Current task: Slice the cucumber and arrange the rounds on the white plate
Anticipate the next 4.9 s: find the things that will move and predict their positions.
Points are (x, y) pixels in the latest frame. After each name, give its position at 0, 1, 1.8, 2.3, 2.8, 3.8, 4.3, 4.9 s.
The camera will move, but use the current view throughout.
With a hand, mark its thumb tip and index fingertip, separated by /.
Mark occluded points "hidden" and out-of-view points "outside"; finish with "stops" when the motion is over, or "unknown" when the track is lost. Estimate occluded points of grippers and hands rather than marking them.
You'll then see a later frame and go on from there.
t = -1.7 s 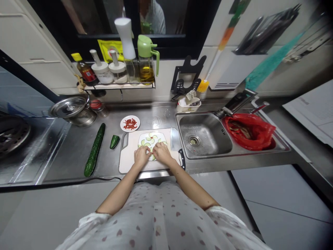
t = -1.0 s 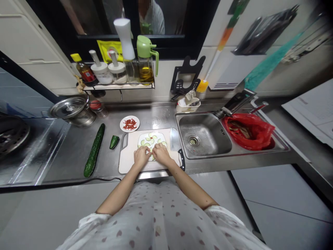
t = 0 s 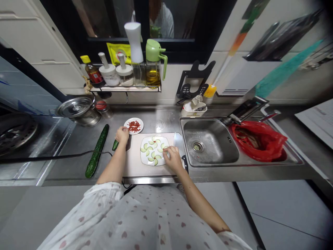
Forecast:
pinch of red chili pieces: hidden hidden hidden (133, 130) (138, 135) (139, 141) (138, 145) (140, 148)
left hand: (127, 129)/(127, 128) (127, 126)/(126, 128) (127, 126)/(127, 128) (135, 128)/(135, 130) (143, 134)/(143, 134) (144, 140)/(144, 142) (142, 144)/(142, 143) (143, 147)/(143, 147)
right hand: (165, 152)/(163, 153) (166, 152)/(164, 152) (165, 152)/(163, 152) (163, 151)/(161, 151) (152, 137)/(151, 138) (148, 141)/(148, 141) (148, 147)/(148, 148) (147, 148)/(148, 149)

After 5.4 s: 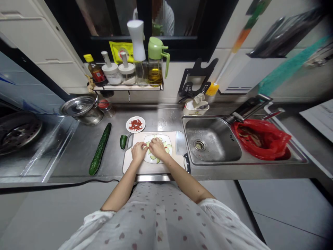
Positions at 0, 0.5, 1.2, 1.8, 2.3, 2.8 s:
left hand: (147, 147)/(146, 146) (146, 146)/(145, 146) (145, 147)/(145, 144) (144, 157)/(141, 151) (147, 158)/(145, 155) (147, 156)/(144, 153)
right hand: (149, 146)/(150, 147) (151, 146)/(151, 147) (152, 145)/(151, 146) (174, 156)/(174, 153) (169, 158)/(171, 156) (170, 155)/(173, 155)

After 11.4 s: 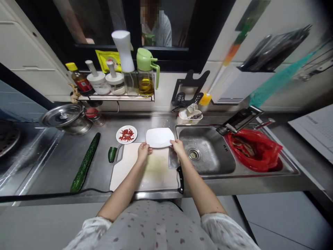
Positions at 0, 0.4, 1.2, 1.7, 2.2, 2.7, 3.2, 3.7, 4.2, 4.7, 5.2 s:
empty white square plate: (160, 138) (156, 133) stops
short cucumber piece: (112, 154) (112, 154) (112, 154) (112, 154) (112, 154) (112, 154) (114, 151) (112, 151) (123, 156) (135, 163) (137, 164)
left hand: (150, 144)/(148, 143) (146, 140)/(145, 138) (145, 140)/(145, 137) (144, 142)/(146, 139) (144, 141)/(145, 139) (133, 142)/(133, 138) (120, 150)/(111, 146) (117, 152)/(109, 148) (125, 159)/(120, 151) (137, 167)/(136, 159) (139, 168)/(138, 160)
right hand: (171, 140)/(170, 142) (164, 137)/(167, 140) (162, 138)/(166, 139) (161, 138)/(167, 138) (161, 138)/(167, 138) (169, 142)/(172, 141) (177, 167)/(182, 163) (175, 169)/(180, 164) (176, 169)/(180, 165) (177, 170)/(181, 166) (176, 167)/(177, 165)

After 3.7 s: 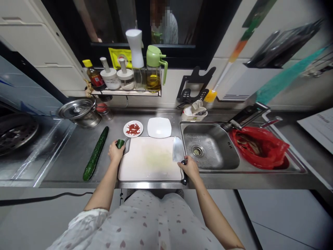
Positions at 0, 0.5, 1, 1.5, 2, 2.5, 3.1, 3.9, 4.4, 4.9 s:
short cucumber piece: (120, 144) (130, 149) (141, 155) (143, 157) (144, 156) (146, 158) stops
black-handled cleaver: (179, 153) (179, 154) (180, 155) (179, 154) (176, 152) (160, 155) (153, 156) (152, 157) (153, 158) (155, 162)
left hand: (124, 145)/(117, 141) (132, 150)/(128, 143) (143, 158)/(142, 151) (145, 160)/(144, 153) (145, 156)/(145, 153) (147, 159)/(148, 155) (149, 161)/(150, 157) stops
right hand: (179, 162)/(184, 158) (180, 163)/(184, 159) (181, 163)/(185, 160) (180, 160)/(181, 159) (177, 158)/(178, 158) (164, 163)/(164, 163) (159, 165)/(159, 164) (158, 165)/(158, 164) (159, 169)/(159, 168) (162, 173)/(161, 172)

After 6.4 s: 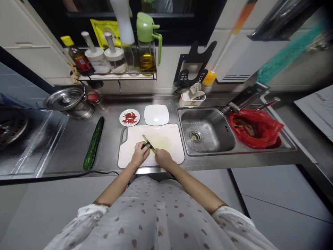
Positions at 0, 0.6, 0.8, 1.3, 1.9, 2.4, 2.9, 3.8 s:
right hand: (157, 154)/(156, 153) (153, 150)/(152, 150) (155, 152)/(153, 151) (156, 154)/(155, 153) (150, 148)/(150, 146) (159, 157)/(157, 154) (154, 152)/(153, 149) (158, 155)/(156, 152)

